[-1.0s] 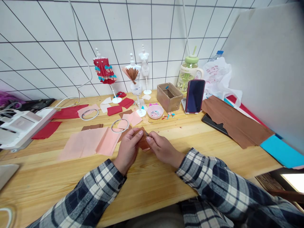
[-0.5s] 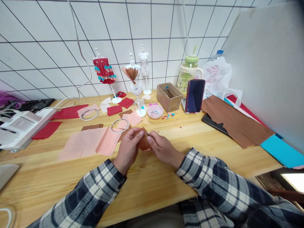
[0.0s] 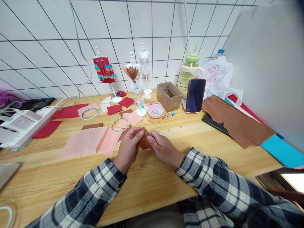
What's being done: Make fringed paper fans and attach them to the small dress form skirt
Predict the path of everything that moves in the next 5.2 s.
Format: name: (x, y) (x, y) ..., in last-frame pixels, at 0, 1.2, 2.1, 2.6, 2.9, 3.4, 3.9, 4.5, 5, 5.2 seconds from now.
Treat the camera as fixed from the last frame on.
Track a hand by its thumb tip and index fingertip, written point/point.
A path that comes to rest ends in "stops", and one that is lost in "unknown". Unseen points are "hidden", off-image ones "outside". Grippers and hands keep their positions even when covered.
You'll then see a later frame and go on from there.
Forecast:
small folded brown paper: (145, 140) (144, 143) (145, 145) (142, 144) (139, 135) (138, 133) (143, 129) (147, 129) stops
small pink paper strip: (148, 149) hidden hidden (148, 141) (134, 155) (143, 153) (147, 147) (149, 143) stops
black thread snips: hidden (148, 134) (148, 133) (152, 126) (160, 128) (165, 114) (160, 127) (166, 128) stops
left hand: (145, 132)/(143, 131) (147, 134)/(146, 134) (147, 135)/(146, 136) (144, 134)/(143, 134) (144, 129)/(142, 130) (140, 133)/(138, 125) (144, 129)/(142, 119) (149, 154)/(147, 151) (145, 142)/(147, 145) (146, 141)/(149, 140)
right hand: (147, 138)/(150, 142) (148, 137)/(149, 141) (148, 137)/(150, 143) (153, 130)/(154, 135) (161, 131)/(163, 129) (163, 121)/(162, 120) (161, 129)/(162, 127) (153, 149)/(152, 149) (151, 143)/(151, 144) (149, 141)/(152, 143)

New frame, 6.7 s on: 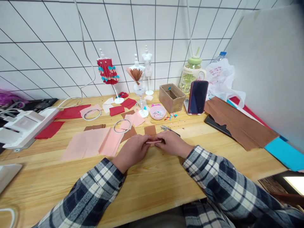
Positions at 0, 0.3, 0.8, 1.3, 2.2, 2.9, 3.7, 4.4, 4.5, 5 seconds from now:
left hand: (151, 143)/(153, 142) (152, 145)/(153, 139) (150, 141)/(151, 134) (152, 147)/(153, 145) (152, 145)/(151, 142) (149, 140)/(152, 140) (151, 142)/(154, 134) (153, 146)/(151, 146) stops
right hand: (156, 144)/(154, 143) (157, 143)/(153, 136) (157, 140)/(154, 130) (156, 140)/(153, 132) (155, 146)/(153, 141) (156, 143)/(154, 139) (155, 141)/(158, 139) (157, 139)/(158, 138) (158, 137)/(158, 134) (155, 142)/(154, 140)

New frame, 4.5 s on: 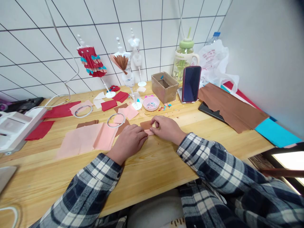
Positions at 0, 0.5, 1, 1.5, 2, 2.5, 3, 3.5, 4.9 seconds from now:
small folded brown paper: (146, 125) (146, 125) (146, 125) (146, 127) (146, 129) (146, 129) (148, 131) (150, 131) (146, 129)
small pink paper strip: (149, 132) (148, 133) (145, 133) (146, 129) (146, 126) (146, 127) hidden hidden hidden
left hand: (147, 137)/(146, 138) (147, 136)/(147, 137) (146, 135)/(146, 134) (144, 132)/(146, 125) (142, 129)/(143, 122) (146, 133)/(144, 133) (145, 135)/(146, 137) (146, 136)/(147, 137) (144, 129)/(144, 121)
right hand: (152, 129)/(152, 125) (149, 134)/(148, 131) (148, 133)/(147, 133) (149, 132)/(146, 123) (149, 128)/(147, 123) (150, 128)/(147, 124) (151, 129)/(149, 130) (153, 130)/(151, 130) (153, 128)/(152, 128)

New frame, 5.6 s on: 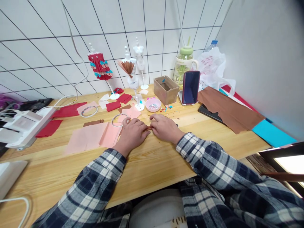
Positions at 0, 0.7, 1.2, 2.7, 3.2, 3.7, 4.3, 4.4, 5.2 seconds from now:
small folded brown paper: (149, 129) (151, 129) (145, 121) (135, 122) (132, 121) (134, 122) (136, 122) (136, 122) (137, 125)
small pink paper strip: hidden (151, 135) hidden (141, 124) (138, 120) (141, 121) hidden hidden hidden
black thread snips: (175, 125) (175, 125) (175, 125) (160, 121) (141, 124) (140, 126) (141, 125) (141, 126) (142, 130)
left hand: (149, 131)/(148, 131) (151, 130)/(150, 132) (146, 125)/(145, 126) (141, 124)/(139, 122) (137, 121)/(135, 120) (140, 122)/(138, 122) (141, 123)/(140, 122) (141, 123)/(140, 123) (142, 128)/(141, 125)
right hand: (152, 128)/(152, 128) (148, 124)/(148, 124) (144, 127)/(146, 122) (161, 122)/(163, 122) (143, 128)/(145, 133) (140, 131)/(142, 134) (140, 131)/(142, 134) (141, 131)/(142, 134) (146, 131)/(149, 137)

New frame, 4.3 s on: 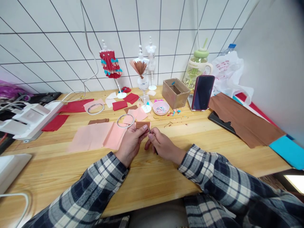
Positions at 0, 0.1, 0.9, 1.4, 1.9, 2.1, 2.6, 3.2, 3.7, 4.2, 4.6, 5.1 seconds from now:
small folded brown paper: (143, 125) (143, 126) (144, 128) (145, 128) (144, 127) (145, 128) (145, 129) (146, 129) stops
black thread snips: (150, 131) (150, 131) (150, 136) (151, 137) (151, 136) (151, 136) stops
left hand: (149, 127)/(147, 126) (149, 127)/(147, 126) (149, 132)/(148, 129) (150, 133)/(149, 129) (148, 131)/(147, 129) (148, 131)/(147, 129) (150, 132)/(149, 130) (151, 133)/(149, 130) (152, 133)/(150, 129) stops
right hand: (147, 135)/(148, 138) (148, 135)/(148, 138) (153, 135)/(155, 142) (152, 136)/(156, 143) (153, 136)/(158, 143) (152, 136)/(157, 142) (151, 136)/(157, 142) (151, 136)/(157, 142) (152, 136)/(158, 142) (152, 136)/(159, 142) (151, 136)/(158, 142) (151, 139)/(158, 144)

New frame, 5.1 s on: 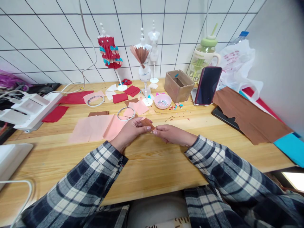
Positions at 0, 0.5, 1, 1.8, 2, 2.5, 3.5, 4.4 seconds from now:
small folded brown paper: (148, 124) (144, 119) (148, 122) (141, 117) (144, 117) (145, 117) (145, 119) (148, 122)
black thread snips: (152, 131) (152, 129) (163, 122) (153, 124) (150, 126) (151, 126) (153, 127) (155, 130)
left hand: (152, 129)/(151, 124) (150, 123)/(148, 121) (155, 125)/(152, 120) (146, 118)/(146, 119) (148, 119)/(148, 121) (149, 121)/(149, 121) (150, 122)/(149, 122) (151, 127)/(153, 127)
right hand: (152, 132)/(158, 138) (152, 130)/(158, 137) (154, 126)/(156, 126) (153, 127)/(154, 131) (151, 131)/(152, 134) (151, 131)/(153, 135) (152, 130)/(154, 135) (155, 127)/(159, 136)

